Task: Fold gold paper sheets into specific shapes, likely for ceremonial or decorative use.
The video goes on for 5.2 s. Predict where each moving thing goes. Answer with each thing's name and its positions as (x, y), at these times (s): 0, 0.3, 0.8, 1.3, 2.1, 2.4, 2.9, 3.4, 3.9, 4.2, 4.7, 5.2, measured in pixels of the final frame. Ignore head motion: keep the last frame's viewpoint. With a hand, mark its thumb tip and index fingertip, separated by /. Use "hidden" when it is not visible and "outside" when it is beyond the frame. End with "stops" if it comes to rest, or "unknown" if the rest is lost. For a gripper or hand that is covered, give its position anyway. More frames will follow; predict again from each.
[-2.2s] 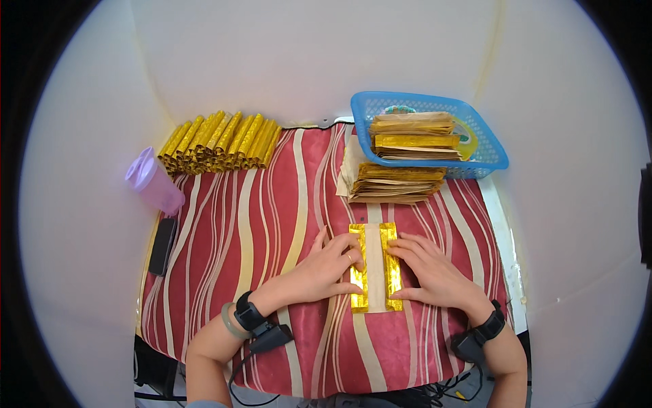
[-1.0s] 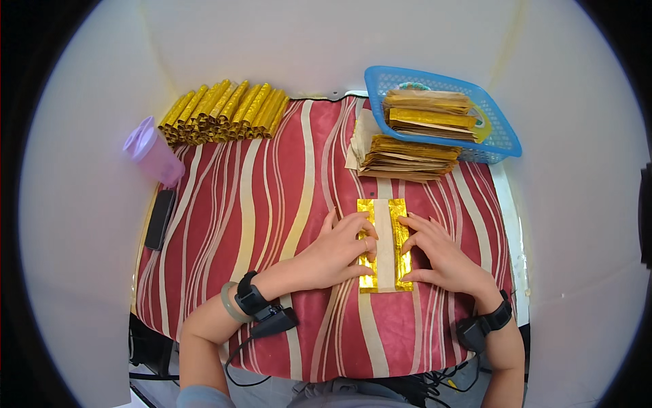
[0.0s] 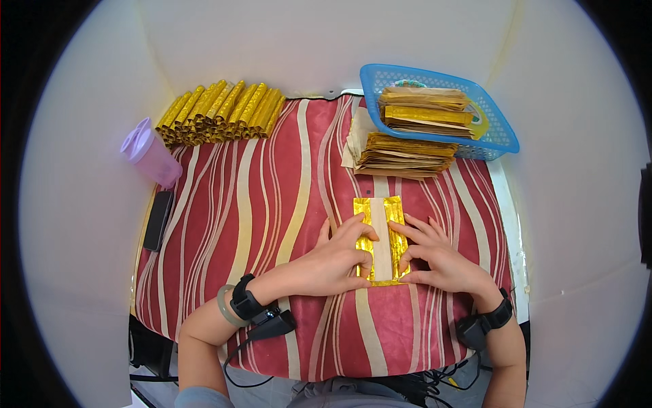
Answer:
gold foil paper sheet: (381, 242) (381, 242) (406, 237) (412, 249) (416, 262) (397, 267) (384, 258) (384, 259) (384, 259) (384, 258) (383, 255) (386, 246)
left hand: (363, 288)/(356, 275) (361, 282)/(359, 272) (359, 264)/(365, 259) (373, 279)/(373, 247) (369, 260)/(376, 252) (349, 238)/(363, 232) (360, 241)/(365, 225) (364, 274)/(369, 253) (368, 304)/(363, 283) (368, 311)/(367, 279) (365, 295)/(368, 284) (380, 312)/(384, 296)
right hand: (402, 286)/(409, 268) (405, 281)/(407, 267) (406, 283)/(399, 275) (405, 290)/(395, 279) (405, 254)/(399, 229) (405, 259)/(402, 230) (400, 258)/(398, 221) (404, 290)/(401, 249) (405, 297)/(404, 261) (408, 307)/(404, 261) (407, 293)/(405, 258) (404, 270)/(412, 220)

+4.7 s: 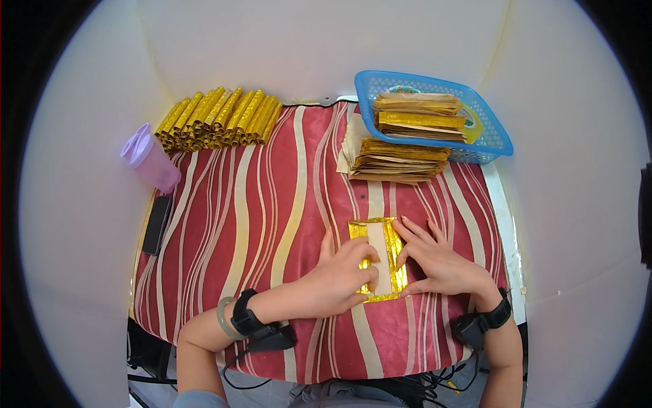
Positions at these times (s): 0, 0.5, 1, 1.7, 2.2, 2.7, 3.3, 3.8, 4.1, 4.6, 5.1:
gold foil paper sheet: (378, 259) (381, 250) (380, 232) stops
left hand: (361, 298)/(364, 288) (376, 315)/(379, 300) (352, 268)/(355, 261) (350, 260)/(347, 255) (348, 255)/(343, 251) (352, 258)/(342, 253) (354, 271)/(348, 259) (356, 267)/(350, 261) (355, 263)/(350, 256) (355, 260)/(348, 253) (352, 259)/(344, 250)
right hand: (403, 296)/(400, 261) (400, 273)/(407, 223) (419, 250)/(424, 238) (415, 249)/(421, 242) (412, 245)/(420, 239) (410, 248)/(421, 241) (413, 256)/(421, 246) (411, 255)/(420, 246) (407, 250)/(420, 243) (408, 248)/(421, 240) (409, 247)/(420, 237)

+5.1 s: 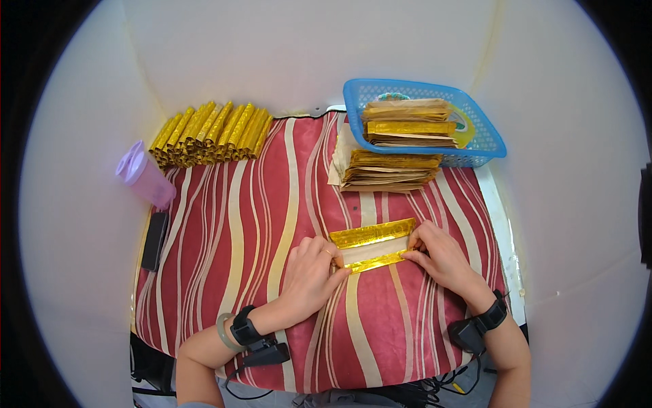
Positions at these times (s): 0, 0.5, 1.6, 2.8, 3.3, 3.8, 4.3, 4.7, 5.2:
left hand: (347, 270)/(339, 262) (345, 281)/(371, 268) (331, 284)/(343, 272) (342, 267)/(341, 259) (334, 244)/(331, 240) (339, 245)/(333, 237) (337, 245)/(331, 233) (335, 245)/(333, 237) (334, 260)/(339, 258)
right hand: (405, 256)/(415, 246) (419, 268)/(411, 258) (423, 261)/(411, 247) (414, 242)/(415, 234) (411, 226)/(412, 221) (407, 225)/(409, 218) (407, 226)/(409, 218) (415, 228)/(412, 221) (415, 246)/(412, 241)

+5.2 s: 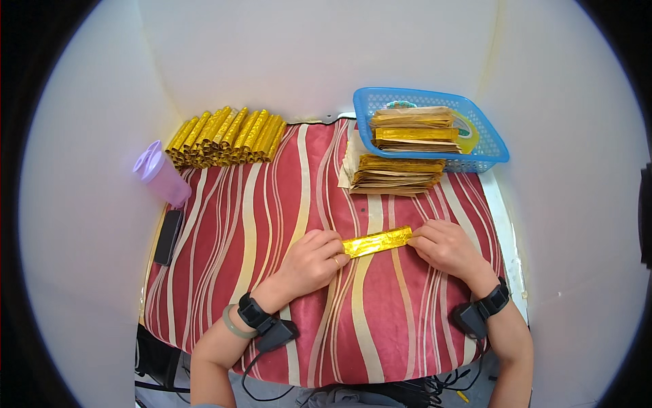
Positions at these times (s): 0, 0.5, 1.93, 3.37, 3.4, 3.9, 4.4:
gold foil paper sheet: (377, 242) (380, 241) (374, 242) (372, 244) (371, 244) (378, 244) (379, 257)
left hand: (342, 259)/(346, 257) (344, 255)/(362, 248) (327, 261)/(361, 257) (350, 287)/(356, 249) (351, 287)/(357, 249) (348, 285)/(356, 257) (344, 263)/(347, 255)
right hand: (419, 247)/(416, 242) (412, 251)/(399, 242) (371, 285)/(379, 230) (386, 281)/(398, 223) (386, 280)/(399, 223) (405, 279)/(412, 228) (418, 262)/(418, 250)

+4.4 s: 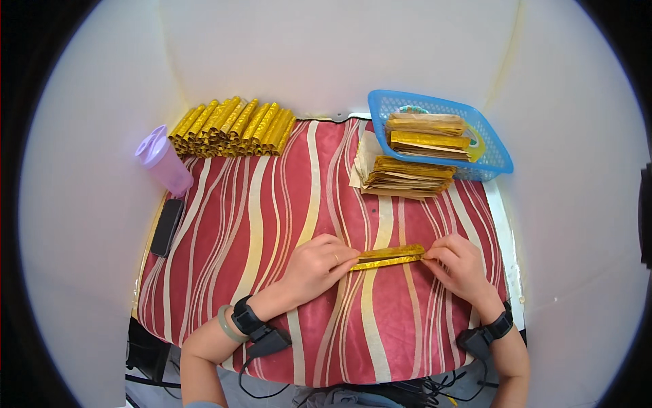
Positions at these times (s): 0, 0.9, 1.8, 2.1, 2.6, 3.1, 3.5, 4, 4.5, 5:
gold foil paper sheet: (387, 257) (384, 247) (390, 252) (381, 261) (387, 282) (383, 278) (382, 269) (381, 264) stops
left hand: (352, 262)/(356, 254) (353, 267)/(352, 259) (348, 260)/(343, 253) (369, 270)/(371, 252) (372, 287)/(388, 275) (364, 275)/(366, 266) (362, 261)/(364, 254) (344, 262)/(347, 258) (342, 261)/(345, 254) (344, 265)/(343, 254)
right hand: (424, 264)/(425, 252) (413, 263)/(418, 256) (414, 268)/(420, 252) (393, 292)/(406, 280) (415, 262)/(418, 248) (420, 277)/(422, 268) (415, 266)/(412, 256) (422, 268)/(419, 250) (412, 259)/(416, 257) (411, 258)/(420, 253)

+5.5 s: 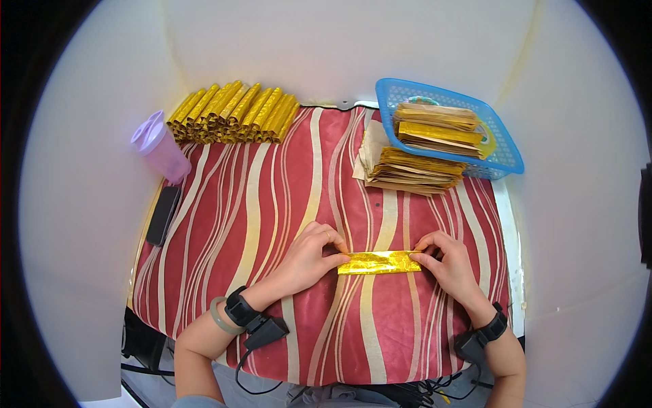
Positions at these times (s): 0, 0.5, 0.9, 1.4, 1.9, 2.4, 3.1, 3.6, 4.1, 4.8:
gold foil paper sheet: (380, 262) (380, 255) (387, 248) (385, 249) (383, 249) stops
left hand: (343, 259)/(341, 251) (344, 248)/(349, 236) (345, 269)/(357, 264) (351, 260)/(368, 252) (344, 254)/(378, 254) (347, 257)/(382, 258) (331, 268)/(368, 260) (327, 275)/(365, 260) (319, 279)/(363, 262) (327, 272)/(360, 258)
right hand: (414, 257)/(421, 249) (420, 257)/(421, 244) (425, 251)/(423, 245) (421, 257)/(419, 248) (422, 266)/(404, 253) (410, 280)/(404, 251) (410, 288)/(413, 243) (374, 306)/(384, 244) (364, 303)/(378, 244) (404, 278)/(417, 231)

